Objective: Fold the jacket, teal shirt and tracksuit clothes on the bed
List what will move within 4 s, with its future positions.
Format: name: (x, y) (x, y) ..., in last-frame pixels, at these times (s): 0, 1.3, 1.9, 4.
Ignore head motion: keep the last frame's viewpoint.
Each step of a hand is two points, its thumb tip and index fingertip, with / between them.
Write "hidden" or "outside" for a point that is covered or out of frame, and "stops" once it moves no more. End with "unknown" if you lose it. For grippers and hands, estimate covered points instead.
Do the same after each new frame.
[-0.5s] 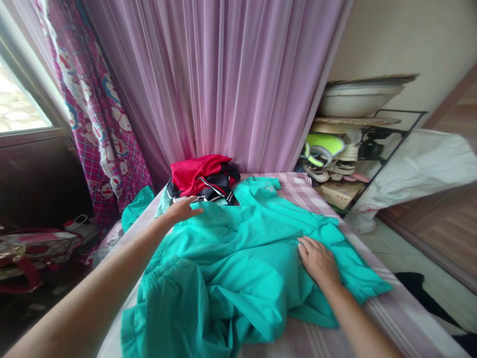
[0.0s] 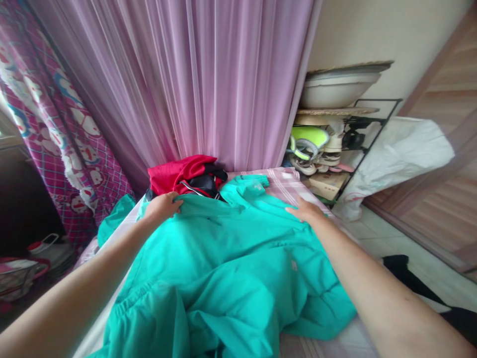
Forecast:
teal jacket: (235, 261) (232, 255) (230, 261) (230, 251)
left hand: (182, 202)/(181, 203) (170, 315)/(177, 290) (138, 340)/(136, 289) (175, 185)/(171, 184)
right hand: (288, 208)/(293, 205) (324, 290)/(315, 287) (341, 294)/(326, 287) (286, 191)/(289, 189)

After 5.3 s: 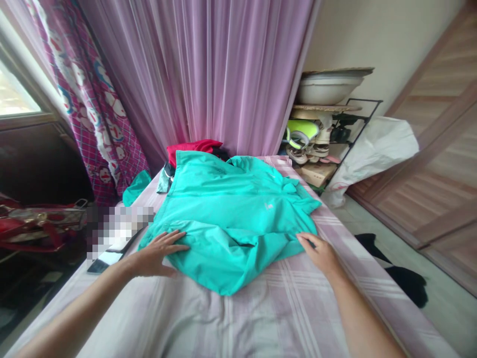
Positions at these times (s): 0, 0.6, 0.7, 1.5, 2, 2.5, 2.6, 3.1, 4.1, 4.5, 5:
teal jacket: (227, 214) (231, 208) (232, 207) (234, 201) (234, 204) (230, 206) (230, 207) (229, 207) (228, 206) (224, 209) (224, 216)
left hand: (175, 274)/(189, 249) (176, 218)/(176, 219) (177, 194)/(177, 195) (226, 214)/(223, 216) (235, 252)/(235, 251) (213, 257)/(214, 254) (202, 256)/(202, 253) (162, 243)/(165, 236) (152, 217)/(155, 210) (133, 239)/(138, 238) unknown
right hand: (300, 237)/(295, 238) (297, 252)/(291, 237) (297, 248)/(292, 238) (305, 228)/(302, 236) (309, 224)/(307, 230) (279, 219)/(281, 209) (272, 217)/(276, 208) (250, 249)/(248, 247) (257, 227)/(252, 226) (253, 241)/(248, 245) (240, 257)/(245, 261)

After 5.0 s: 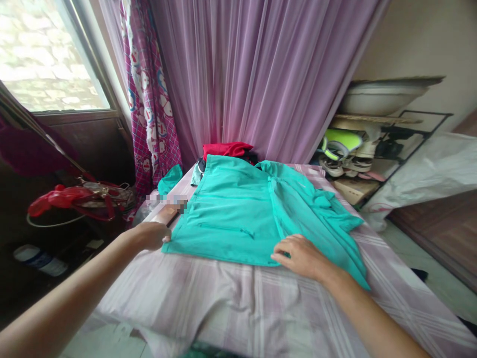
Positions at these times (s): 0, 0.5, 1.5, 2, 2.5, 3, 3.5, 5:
right hand: (272, 255)/(275, 261) (284, 225)/(281, 231) (288, 219)/(289, 212) (314, 225)/(316, 218) (348, 245)/(345, 240) (287, 219)/(290, 211) (287, 219)/(286, 211) (314, 228)/(316, 219)

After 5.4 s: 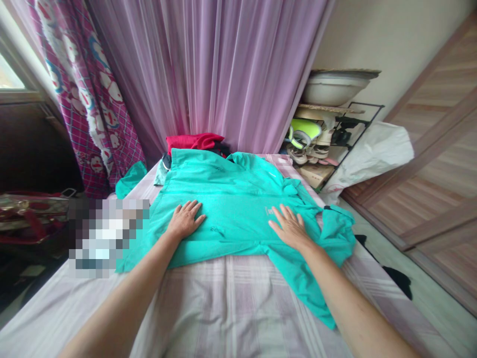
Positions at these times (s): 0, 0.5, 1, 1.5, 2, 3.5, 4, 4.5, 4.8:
left hand: (205, 215)/(202, 204) (212, 260)/(209, 250) (189, 268)/(207, 257) (153, 263)/(172, 252) (232, 237)/(236, 226) (173, 221)/(165, 213) (183, 212)/(176, 211) (214, 208)/(212, 199) (174, 216)/(172, 206)
right hand: (270, 223)/(272, 210) (263, 257)/(255, 247) (267, 269)/(272, 277) (236, 237)/(236, 222) (235, 244)/(235, 229) (251, 229)/(251, 216) (279, 212)/(282, 205) (269, 216)/(271, 207) (272, 218)/(273, 209)

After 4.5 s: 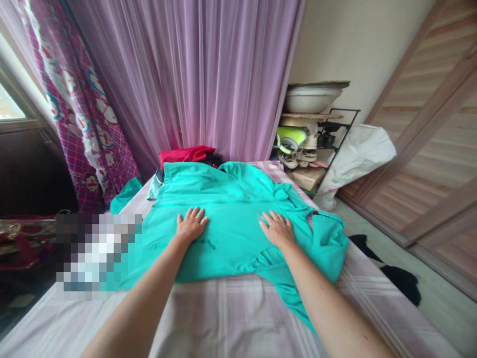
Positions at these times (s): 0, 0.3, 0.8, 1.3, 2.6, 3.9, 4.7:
left hand: (207, 218)/(205, 210) (167, 229)/(165, 220) (163, 236)/(163, 226) (163, 236)/(163, 226) (216, 244)/(211, 228) (163, 247)/(162, 234) (163, 246)/(163, 234)
right hand: (262, 222)/(264, 213) (264, 224)/(266, 215) (285, 225)/(289, 219) (282, 223)/(286, 216) (255, 234)/(254, 224) (264, 230)/(270, 222) (254, 225)/(257, 211)

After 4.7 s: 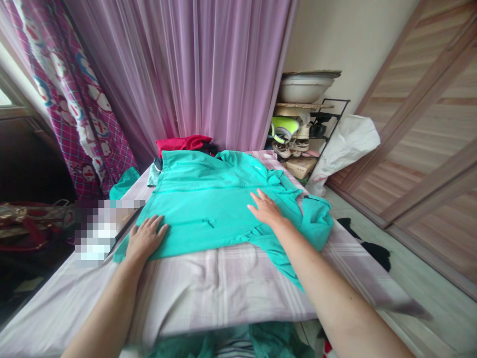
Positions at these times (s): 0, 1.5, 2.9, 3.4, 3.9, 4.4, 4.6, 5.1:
left hand: (165, 226)/(164, 216) (216, 222)/(215, 212) (158, 223)/(161, 220) (125, 217)/(141, 216) (185, 226)/(185, 216) (164, 229)/(162, 218) stops
right hand: (249, 206)/(251, 194) (247, 213)/(247, 205) (250, 213)/(248, 206) (250, 214)/(249, 207) (250, 214)/(248, 207) (250, 213)/(248, 207) (249, 213)/(248, 206) (275, 208)/(277, 201)

